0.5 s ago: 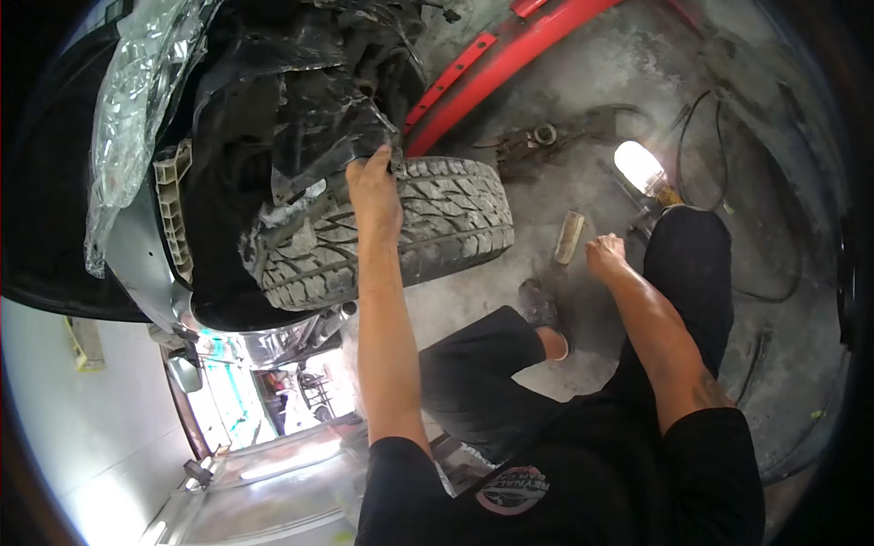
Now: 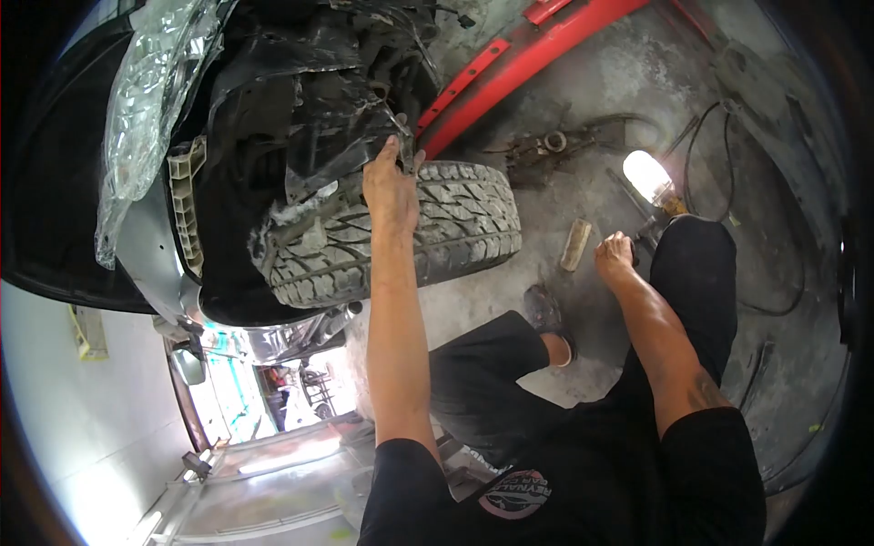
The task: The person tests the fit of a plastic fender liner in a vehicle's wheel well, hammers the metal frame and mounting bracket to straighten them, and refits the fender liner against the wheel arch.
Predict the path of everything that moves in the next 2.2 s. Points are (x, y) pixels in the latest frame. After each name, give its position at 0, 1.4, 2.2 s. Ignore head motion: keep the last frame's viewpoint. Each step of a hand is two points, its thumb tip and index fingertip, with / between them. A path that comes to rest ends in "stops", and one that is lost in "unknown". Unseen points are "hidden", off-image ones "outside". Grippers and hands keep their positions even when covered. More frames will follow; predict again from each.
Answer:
left hand: (389, 140)/(392, 120) (390, 135)/(414, 121) (387, 135)/(410, 118)
right hand: (603, 254)/(605, 254) (611, 265)/(613, 265) (585, 269)/(581, 264)

